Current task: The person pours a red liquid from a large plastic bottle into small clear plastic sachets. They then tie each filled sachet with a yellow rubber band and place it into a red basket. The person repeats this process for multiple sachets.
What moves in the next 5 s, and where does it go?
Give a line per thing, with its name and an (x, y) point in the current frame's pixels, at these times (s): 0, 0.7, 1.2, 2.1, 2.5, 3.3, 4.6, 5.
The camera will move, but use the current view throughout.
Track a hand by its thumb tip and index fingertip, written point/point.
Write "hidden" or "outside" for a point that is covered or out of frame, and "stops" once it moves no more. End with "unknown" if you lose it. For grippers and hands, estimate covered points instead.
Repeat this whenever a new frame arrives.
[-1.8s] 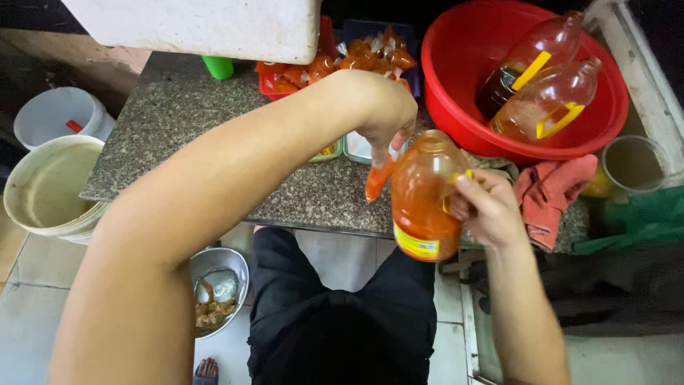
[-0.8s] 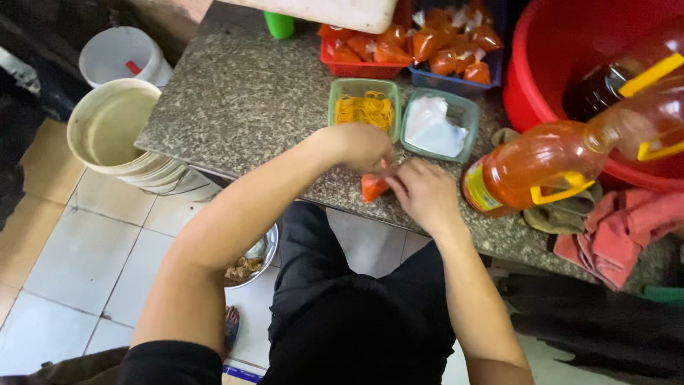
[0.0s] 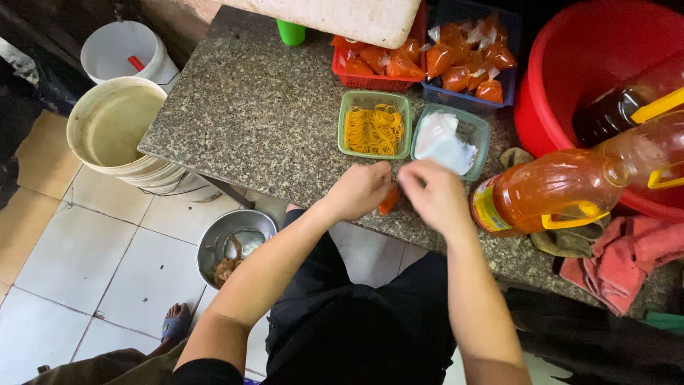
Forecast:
small clear plastic sachet: (389, 199) (373, 177) (420, 206) (465, 246) (434, 203) (419, 203) (415, 226) (419, 231)
yellow rubber band: hidden (381, 141) hidden hidden hidden (406, 218) (417, 217) (417, 222)
left hand: (389, 186)/(387, 181) (372, 160)/(374, 139) (427, 187)/(422, 181) (452, 229)/(449, 221) (434, 204)/(436, 192) (399, 223)/(399, 231) (392, 233)/(413, 212) (396, 229)/(431, 208)
right hand: (402, 176)/(402, 174) (386, 143)/(385, 140) (350, 226)/(346, 242) (433, 222)/(416, 213) (429, 230)/(421, 208) (413, 223)/(408, 212) (434, 218)/(424, 211) (409, 233)/(415, 213)

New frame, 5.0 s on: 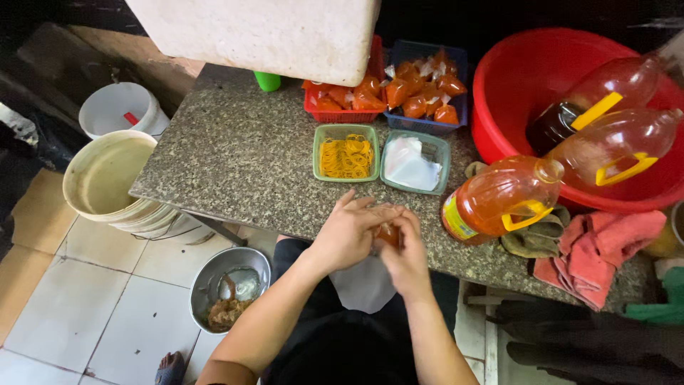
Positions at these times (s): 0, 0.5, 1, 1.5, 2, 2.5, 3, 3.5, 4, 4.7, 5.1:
large plastic bottle of red sauce with yellow handle: (501, 198) (501, 198) (501, 198) (501, 198) (501, 198) (501, 198) (501, 198) (501, 198) (501, 198) (497, 197) (485, 220)
small clear plastic sachet: (388, 234) (400, 240) (380, 221) hidden hidden hidden hidden hidden hidden hidden hidden
small clear plastic sachet: hidden hidden hidden hidden (404, 169) (387, 211) (386, 221) (376, 229) (402, 226) (410, 185) (415, 194)
yellow rubber band: (386, 226) (406, 222) hidden hidden hidden hidden hidden hidden hidden hidden hidden
left hand: (367, 234)/(396, 211) (383, 246)/(419, 225) (370, 213)/(371, 203) (329, 242)/(318, 212) (343, 246)/(345, 223) (368, 235)/(378, 208) (362, 224)/(366, 227) (368, 223)/(373, 230) (395, 232)/(405, 217) (406, 190)/(400, 165) (409, 179)/(411, 156)
right hand: (380, 237)/(384, 218) (413, 220)/(405, 209) (371, 231)/(377, 203) (386, 146)/(405, 120) (400, 182)/(399, 176) (402, 206)/(405, 200) (411, 231)/(419, 225) (388, 233)/(393, 221) (413, 219)/(413, 215) (511, 209)/(513, 201) (467, 207)/(495, 202)

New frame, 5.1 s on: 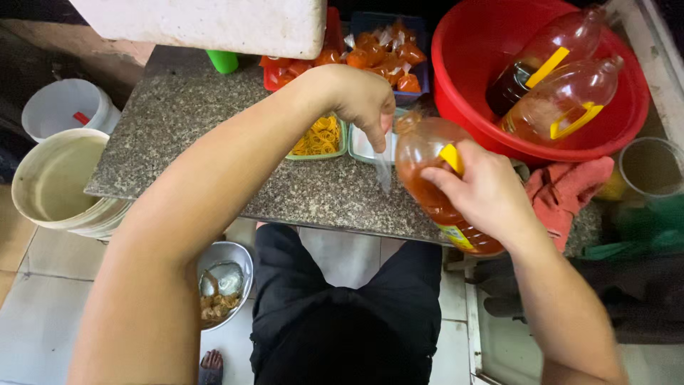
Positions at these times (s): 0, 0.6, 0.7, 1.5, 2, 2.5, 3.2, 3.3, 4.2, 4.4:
large plastic bottle of red sauce with yellow handle: (447, 184) (473, 180) (470, 181) (467, 188) (431, 190) (457, 160) stops
small clear plastic sachet: (383, 169) (343, 162) (347, 163) (354, 172) (368, 181) (334, 186) (334, 189) (334, 193) (308, 184) (312, 179)
left hand: (375, 153)/(377, 132) (347, 164)/(355, 136) (340, 167)/(354, 138) (346, 166)/(363, 137) (358, 175)/(376, 150) (328, 197)/(340, 173) (339, 178)/(331, 174) (340, 176)/(337, 173) (312, 160)/(309, 163) (311, 157)/(306, 159)
right hand: (431, 176)/(457, 169) (403, 186)/(430, 172) (402, 186)/(426, 175) (403, 184)/(439, 169) (468, 180)/(468, 187) (434, 182)/(439, 175) (347, 178)/(351, 168) (348, 177)/(350, 162) (329, 146)/(327, 141) (330, 140)/(329, 142)

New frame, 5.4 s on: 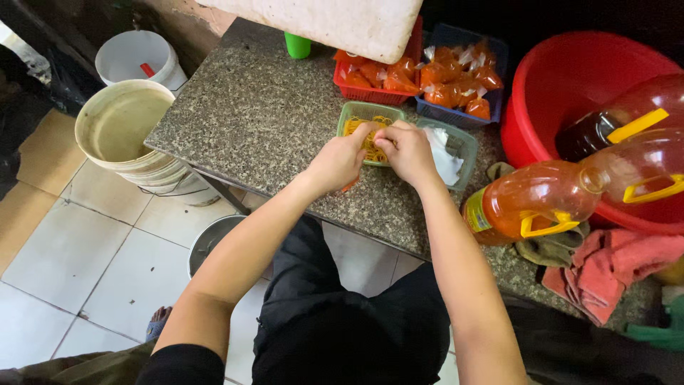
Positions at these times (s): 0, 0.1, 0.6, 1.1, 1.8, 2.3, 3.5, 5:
small clear plastic sachet: (351, 181) (359, 180) (407, 199) (439, 219) (423, 193) (405, 200) (408, 215) (402, 205)
left hand: (362, 152)/(370, 131) (366, 150)/(371, 133) (424, 179)/(422, 172) (431, 205)/(428, 195) (418, 198)/(418, 196) (406, 217)/(408, 195) (403, 216)/(434, 194) (377, 204)/(416, 191)
right hand: (378, 143)/(379, 140) (378, 145)/(380, 141) (362, 226)/(356, 238) (384, 205)/(376, 210) (447, 215)/(434, 208) (391, 218)/(391, 206) (415, 218)/(414, 212) (401, 204)/(403, 195)

